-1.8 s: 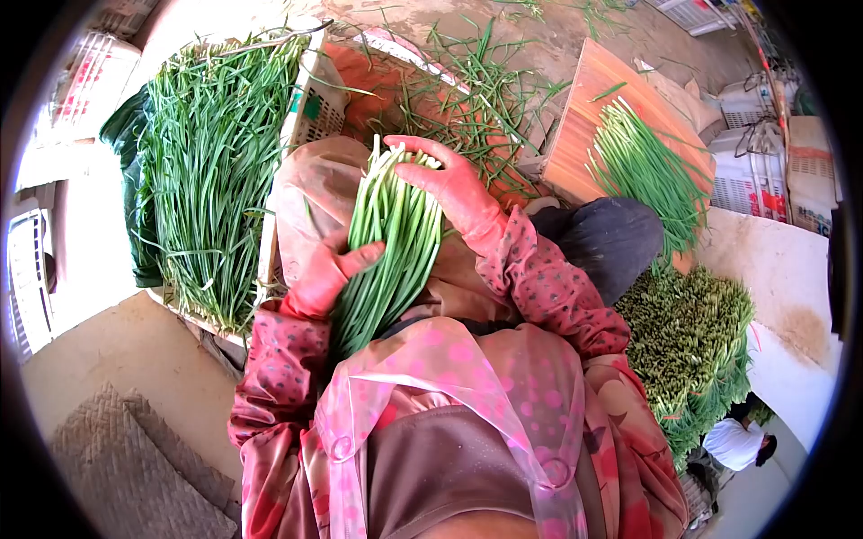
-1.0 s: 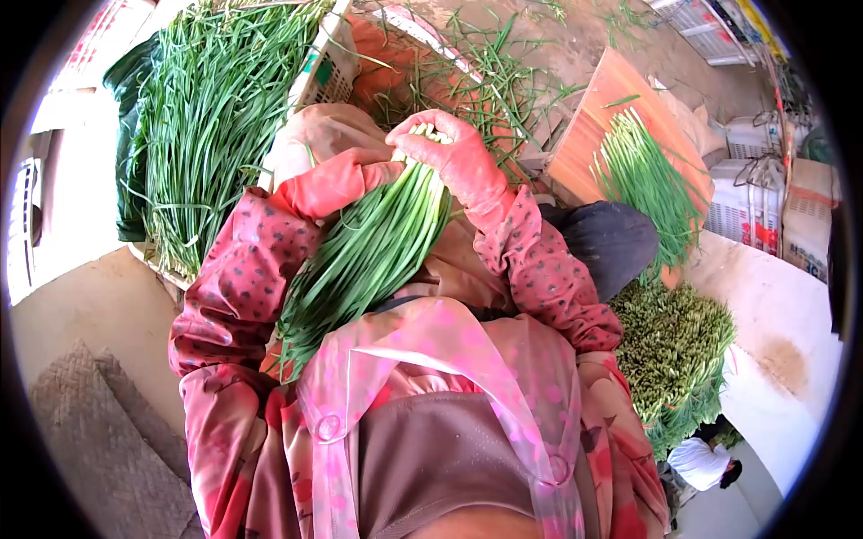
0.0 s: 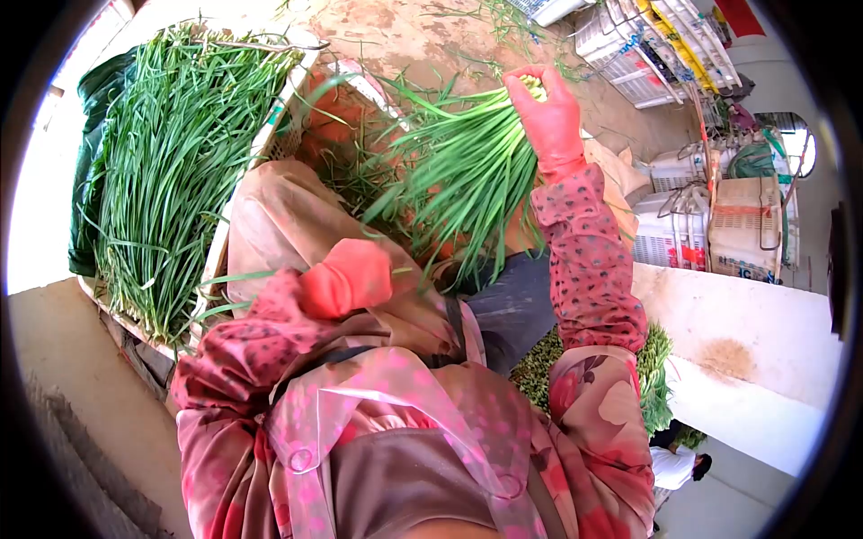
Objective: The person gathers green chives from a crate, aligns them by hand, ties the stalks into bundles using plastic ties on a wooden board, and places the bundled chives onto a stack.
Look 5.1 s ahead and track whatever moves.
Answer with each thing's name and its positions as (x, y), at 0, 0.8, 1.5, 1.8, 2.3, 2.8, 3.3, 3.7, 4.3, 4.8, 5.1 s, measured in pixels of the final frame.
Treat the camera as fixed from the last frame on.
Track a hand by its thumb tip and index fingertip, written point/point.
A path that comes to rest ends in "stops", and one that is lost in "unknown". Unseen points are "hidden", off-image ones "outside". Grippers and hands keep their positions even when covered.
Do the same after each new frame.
bunch of green chives: (475, 159) (392, 144) (382, 167) (375, 165) (385, 174) (393, 171) (377, 171) (365, 169) (369, 170) stops
left hand: (407, 282)/(393, 277) (391, 189)/(436, 209) (391, 225)/(409, 227) (382, 223)/(399, 219) (395, 236)/(408, 241) (398, 246)/(411, 247) (360, 205)/(397, 222) (376, 217)/(399, 227) (383, 230)/(392, 234) stops
right hand: (510, 80)/(519, 77) (391, 264)/(375, 247) (405, 213)/(400, 218) (405, 218)/(408, 204) (419, 192)/(419, 174) (407, 200)/(404, 184) (406, 225)/(402, 224) (391, 248)/(401, 258) (387, 242)/(393, 251) (387, 246)/(398, 250) (394, 257)/(404, 260)

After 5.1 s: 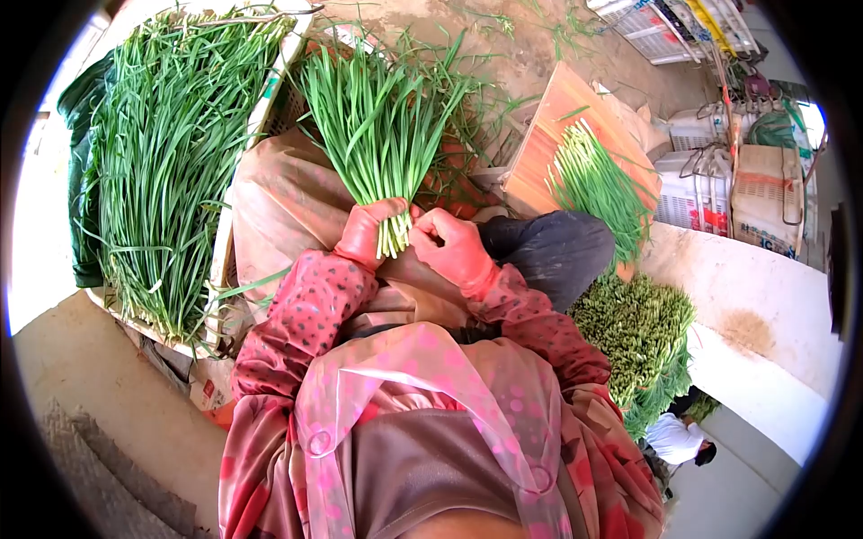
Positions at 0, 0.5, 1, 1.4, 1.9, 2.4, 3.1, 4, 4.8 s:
bunch of green chives: (380, 141) (397, 143) (397, 143) (388, 141) (402, 138) (405, 144) (393, 147) (385, 141) (383, 147)
left hand: (398, 201)/(410, 204) (412, 210)/(417, 205) (412, 206)/(417, 208) (404, 201)/(418, 202) (420, 219)/(424, 214) (411, 199)/(426, 204) (404, 191)/(416, 197) (396, 183)/(412, 191) (400, 184)/(415, 191)
right hand: (414, 229)/(426, 231) (409, 226)/(426, 225) (466, 189)/(456, 200) (409, 232)/(427, 230) (429, 170)/(441, 166) (438, 203)/(439, 209) (423, 308)/(424, 278) (402, 282)/(405, 253) (401, 249)/(410, 226)

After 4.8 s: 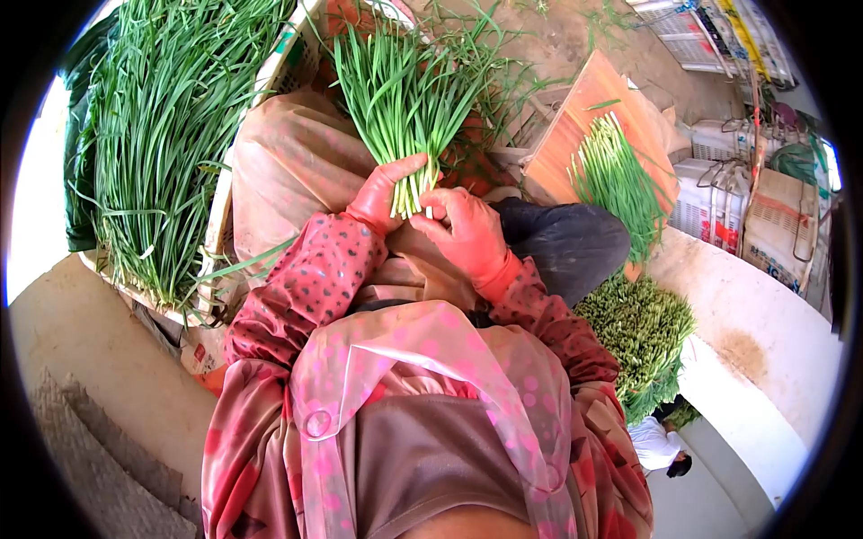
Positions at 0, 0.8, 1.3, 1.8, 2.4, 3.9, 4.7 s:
bunch of green chives: (405, 115) (416, 110) (407, 112) (435, 125) (410, 173) (320, 163) outside
left hand: (419, 157)/(434, 166) (429, 171)/(442, 176) (428, 170)/(439, 182) (433, 183)/(445, 191) (369, 288)/(375, 273) (204, 218)/(243, 153) (210, 3)/outside
right hand: (414, 227)/(426, 204) (436, 166)/(448, 177) (430, 208)/(431, 223) (413, 212)/(436, 216) (510, 77)/(503, 56) (593, 124)/(566, 115) (367, 175)/(372, 168)

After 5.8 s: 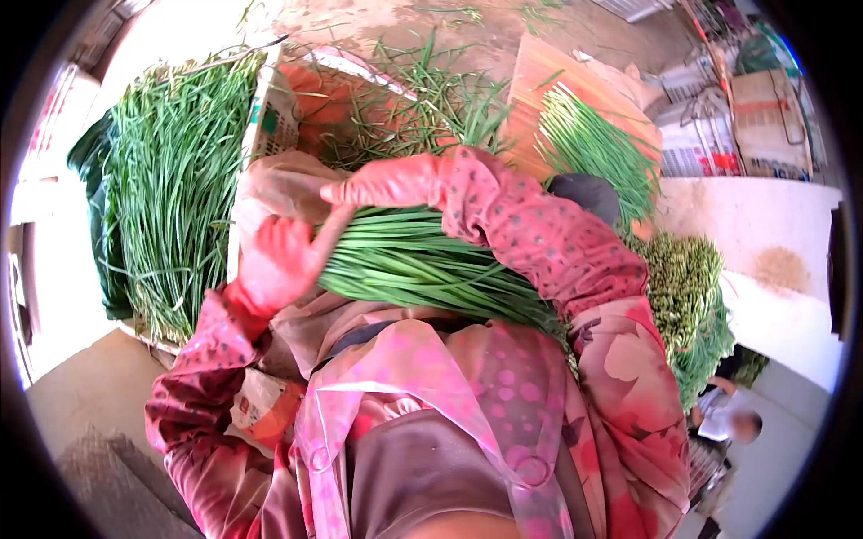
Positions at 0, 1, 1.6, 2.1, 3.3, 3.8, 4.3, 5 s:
bunch of green chives: (418, 263) (605, 279) (587, 252) (573, 276) (624, 200) (593, 140) (598, 135) (592, 140)
left hand: (309, 242)/(343, 200) (560, 266)/(557, 266) (555, 266)/(542, 269) (561, 302)/(535, 302) (555, 137)/(555, 194) (517, 118)/(511, 96) (564, 146)/(593, 105) (563, 121)/(588, 100)
right hand: (324, 199)/(333, 222) (641, 273)/(633, 250) (568, 271)/(594, 219) (575, 270)/(581, 251) (639, 234)/(653, 217) (592, 142)/(605, 127) (589, 153)/(605, 123) (585, 109)/(580, 107)

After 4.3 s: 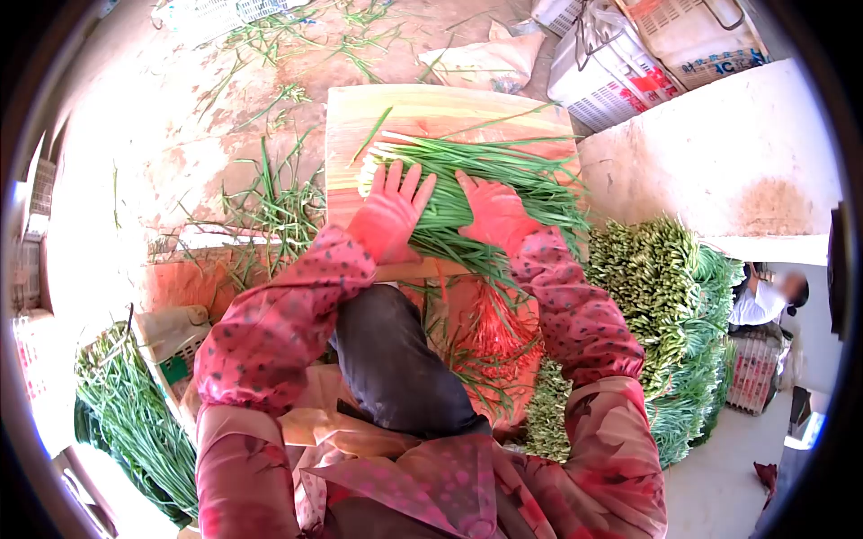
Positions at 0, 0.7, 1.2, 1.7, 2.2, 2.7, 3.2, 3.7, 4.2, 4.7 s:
bunch of green chives: (461, 202) (458, 214) (460, 205) (462, 204) (473, 210) (449, 230) (426, 232) stops
bunch of green chives: hidden hidden hidden hidden hidden hidden hidden (216, 488) (211, 512) (206, 509)
left hand: (419, 256)/(429, 174) (409, 214)/(423, 169) (436, 233)/(422, 161) (392, 160)/(383, 140) (425, 221)/(444, 173) (410, 272)/(398, 213) (229, 521)/(212, 533) (246, 521)/(223, 526) (251, 538)/(232, 537) (253, 532)/(234, 528)
right hand: (463, 227)/(466, 172) (431, 174)/(427, 169) (440, 236)/(440, 182) (442, 241)/(443, 181) (539, 217)/(539, 174) (483, 263)/(478, 235) (248, 444)/(233, 438) (241, 521)/(250, 514) (235, 512)/(241, 510) (238, 520)/(243, 512)

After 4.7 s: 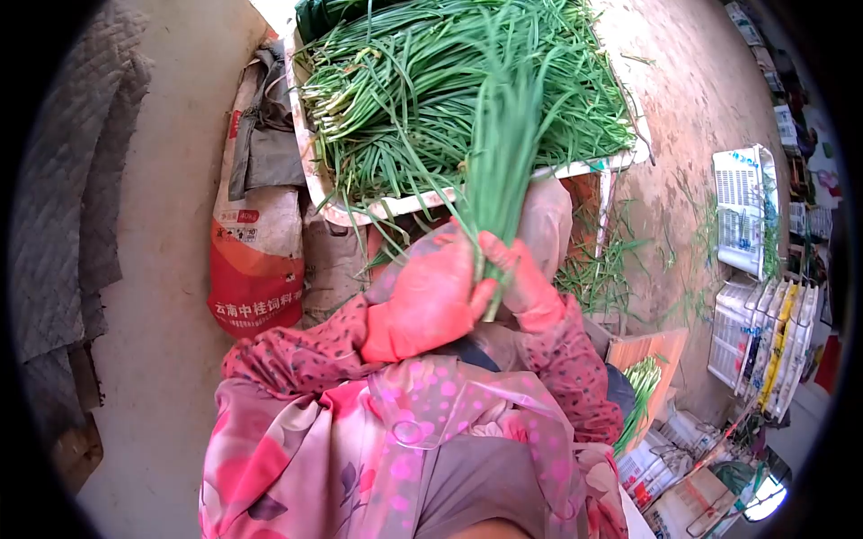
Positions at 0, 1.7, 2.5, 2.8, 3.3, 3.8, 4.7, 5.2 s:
bunch of green chives: (499, 182) (603, 272) (588, 311) (613, 292) (517, 313) (514, 326) (507, 317) (525, 308)
left hand: (486, 280)/(468, 226) (584, 294)/(591, 281) (593, 287)/(597, 305) (597, 318)/(593, 318) (472, 346)/(479, 342) (468, 351)/(479, 343) (453, 339)/(458, 338) (480, 333)/(476, 328)
right hand: (477, 236)/(458, 228) (603, 279)/(610, 273) (600, 314)/(607, 295) (624, 336)/(619, 317) (620, 303)/(612, 294) (585, 291)/(588, 294) (579, 329)/(562, 332) (588, 313)/(578, 300)

